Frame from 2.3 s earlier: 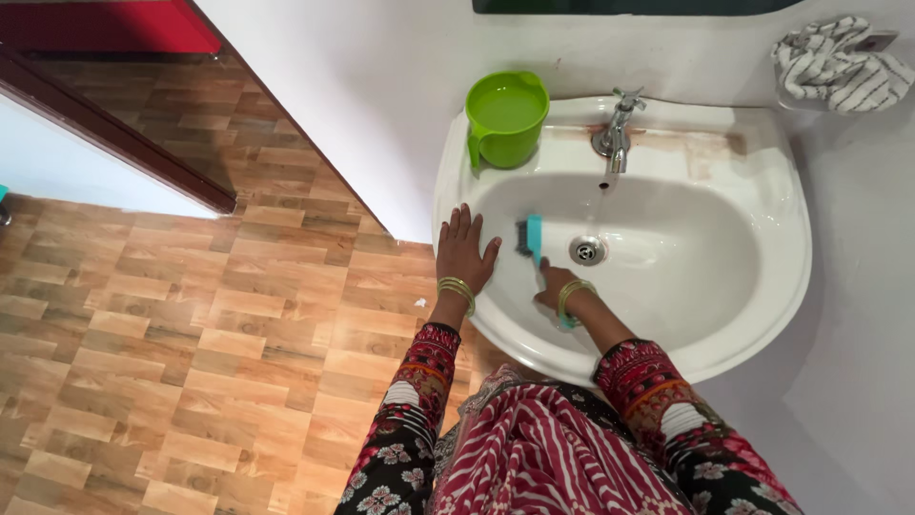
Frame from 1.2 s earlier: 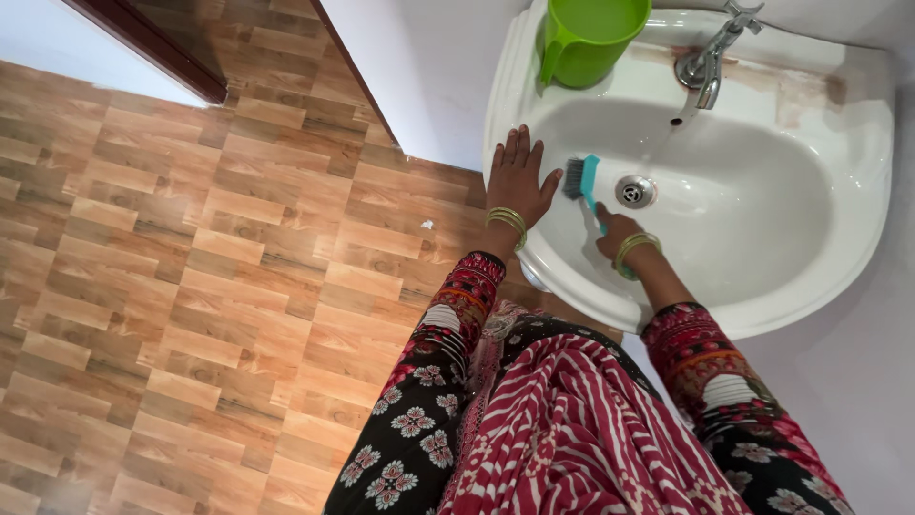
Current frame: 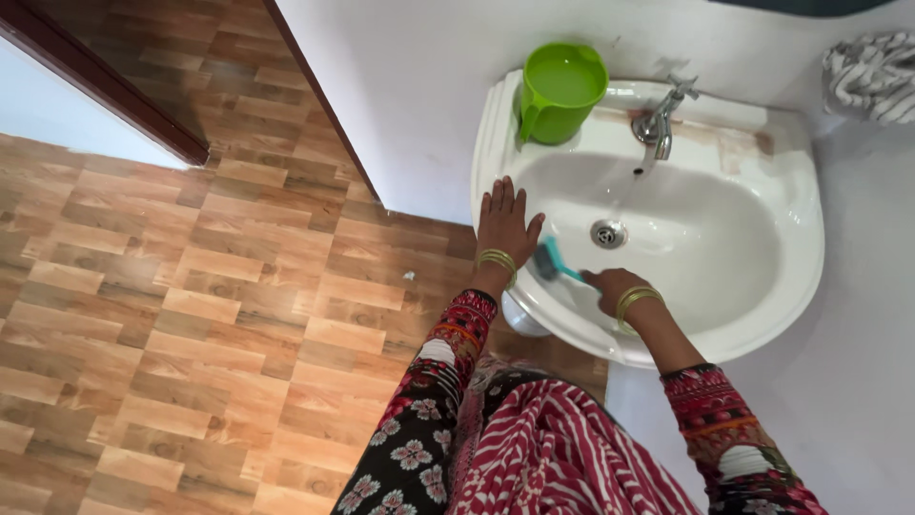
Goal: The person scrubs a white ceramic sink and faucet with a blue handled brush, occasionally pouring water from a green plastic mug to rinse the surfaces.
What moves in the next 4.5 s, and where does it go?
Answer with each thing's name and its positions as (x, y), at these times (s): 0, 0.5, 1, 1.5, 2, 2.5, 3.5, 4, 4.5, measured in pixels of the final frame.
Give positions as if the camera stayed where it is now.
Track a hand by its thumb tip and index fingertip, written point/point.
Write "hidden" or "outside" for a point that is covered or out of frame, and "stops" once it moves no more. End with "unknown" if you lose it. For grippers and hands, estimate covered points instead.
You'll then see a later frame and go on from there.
blue handled scrub brush: (573, 275) (567, 272) (591, 264) (557, 264) (580, 277) (602, 267) (591, 285) (618, 278) (604, 295)
left hand: (540, 214)/(519, 189) (537, 212)/(516, 187) (539, 214)/(518, 189) (563, 243)/(526, 207) (560, 240)/(525, 208) (560, 241)/(526, 210) (562, 242)/(528, 211) (562, 241)/(529, 211) (571, 251)/(537, 215)
right hand: (604, 296)/(576, 268) (583, 298)/(577, 276) (603, 281)/(600, 270) (581, 293)/(568, 271) (601, 294)/(587, 282) (616, 291)/(612, 277) (614, 307)/(602, 291) (635, 301)/(631, 293) (649, 313)/(612, 293)

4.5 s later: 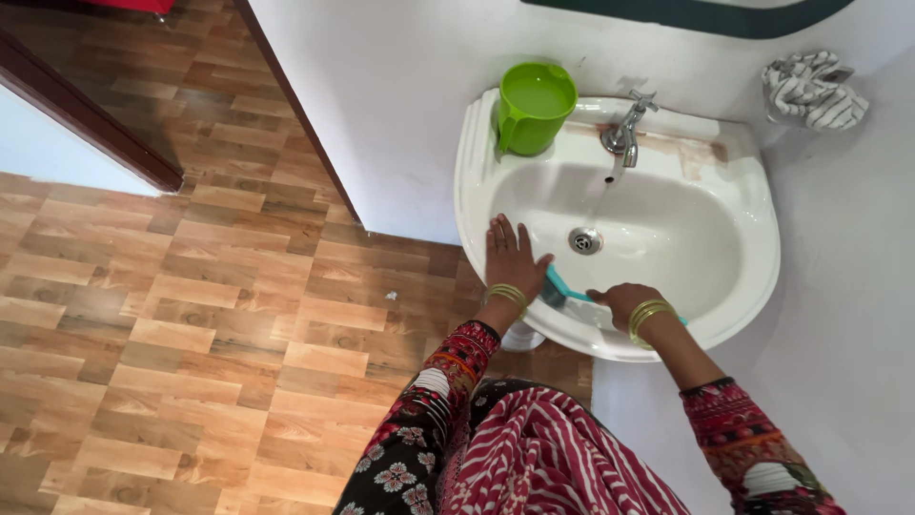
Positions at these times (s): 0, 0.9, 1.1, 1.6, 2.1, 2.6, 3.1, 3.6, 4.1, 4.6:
blue handled scrub brush: (583, 296) (593, 296) (606, 284) (590, 279) (574, 273) (559, 262) (534, 266) (548, 255) (555, 250) (532, 249)
left hand: (550, 254)/(517, 221) (575, 263)/(539, 228) (575, 263)/(539, 227) (574, 263)/(539, 227) (572, 261)/(537, 227) (571, 263)/(536, 228) (515, 221)/(486, 191) stops
right hand: (626, 311)/(590, 294) (607, 310)/(611, 307) (622, 303)/(625, 301) (577, 305)/(579, 302) (588, 293)/(587, 291) (581, 290)/(580, 285) (548, 287)/(546, 271) (556, 276)/(557, 265) (558, 272)/(559, 264) (536, 269)/(538, 263)

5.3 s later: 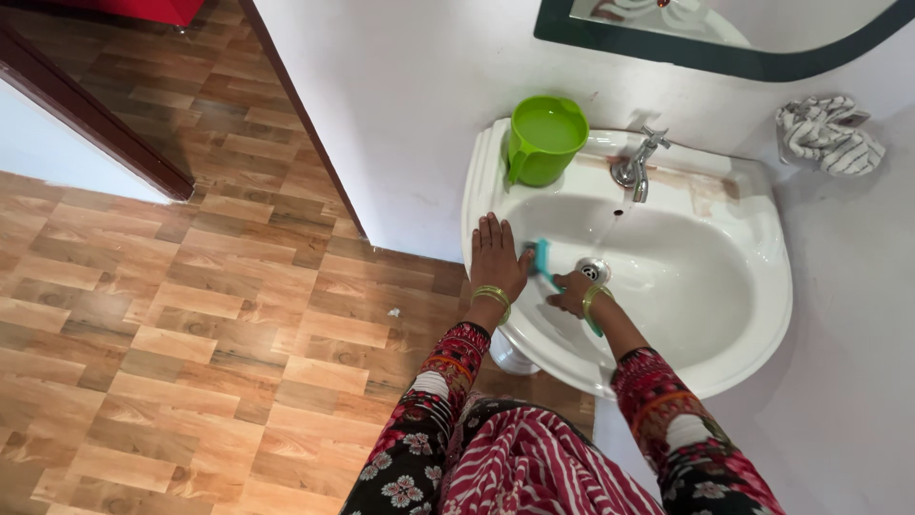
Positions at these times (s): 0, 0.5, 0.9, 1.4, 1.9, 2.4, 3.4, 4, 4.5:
blue handled scrub brush: (550, 279) (543, 275) (542, 277) (562, 275) (552, 283) (539, 289) (571, 274) (533, 280) (533, 275)
right hand: (546, 300)/(553, 296) (537, 292)/(538, 288) (538, 297)/(538, 279) (551, 300)/(558, 283) (553, 304)/(558, 284) (547, 313)/(550, 290) (564, 302)/(566, 284) (530, 299)/(541, 285) (527, 286)/(537, 265)

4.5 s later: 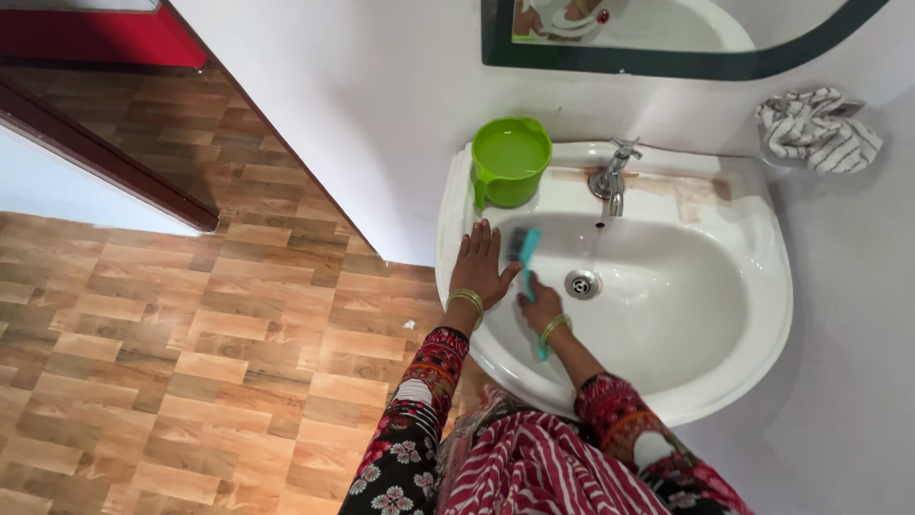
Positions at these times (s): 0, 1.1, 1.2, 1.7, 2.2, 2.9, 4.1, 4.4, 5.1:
blue handled scrub brush: (528, 283) (556, 269) (587, 268) (605, 278) (610, 269) (622, 263) (610, 285) stops
left hand: (520, 262)/(493, 228) (509, 272)/(488, 230) (501, 280)/(486, 236) (548, 253)/(560, 208) (546, 269)/(554, 211) (551, 272)/(562, 208) stops
right hand: (521, 296)/(532, 273) (568, 290)/(564, 257) (586, 288)/(589, 256) (607, 299)/(602, 271) (620, 285)/(610, 263) (633, 283)/(621, 260) (618, 292)/(610, 267) (614, 292)/(606, 270) (612, 292)/(603, 272)

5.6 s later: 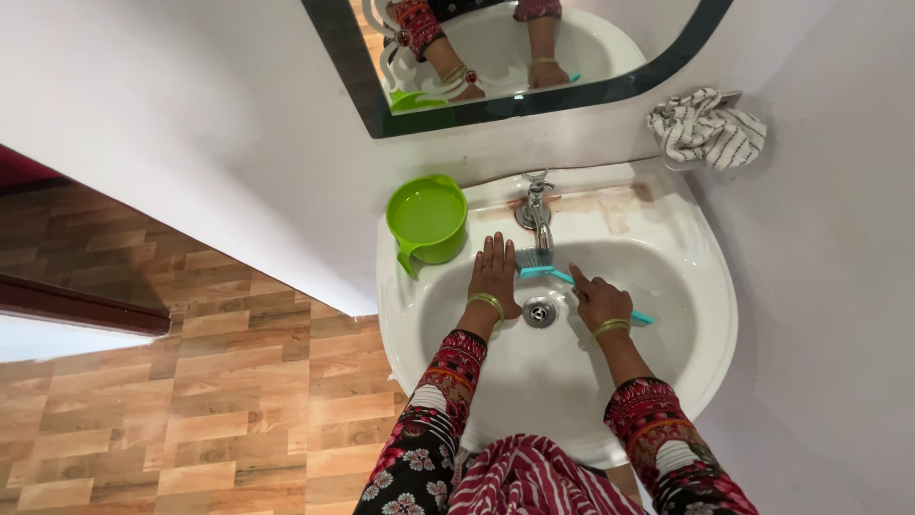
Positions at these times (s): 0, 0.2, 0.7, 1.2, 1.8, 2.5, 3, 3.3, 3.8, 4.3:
blue handled scrub brush: (570, 279) (573, 298) (567, 281) (564, 286) (564, 289) (563, 291) (566, 282) (556, 278) (548, 296) (550, 292)
green plastic mug: (427, 220) (427, 220) (427, 220) (446, 214) (497, 215) (496, 204) (495, 203) (493, 203) (498, 203) (499, 208)
left hand: (517, 307)/(507, 241) (519, 305)/(507, 237) (456, 218)/(424, 186) (416, 218)/(406, 207) (478, 212)/(441, 195) (532, 217)/(474, 174) stops
right hand: (577, 293)/(569, 270) (578, 301)/(567, 283) (573, 291)/(565, 270) (572, 296)/(561, 274) (570, 297)/(561, 276) (570, 296)/(559, 280) (574, 291)/(563, 272) (560, 289)/(552, 268) (551, 299)/(542, 283) (558, 294)/(546, 276)

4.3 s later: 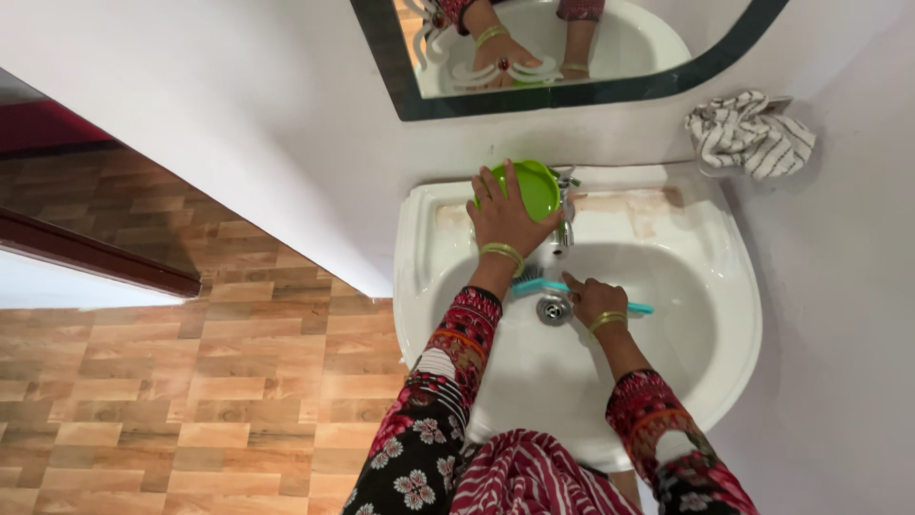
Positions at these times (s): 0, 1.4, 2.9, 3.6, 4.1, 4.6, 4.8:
right hand: (576, 292)/(565, 273) (561, 301)/(550, 282) (570, 297)/(560, 280) (560, 304)/(551, 280) (557, 292)/(550, 269) stops

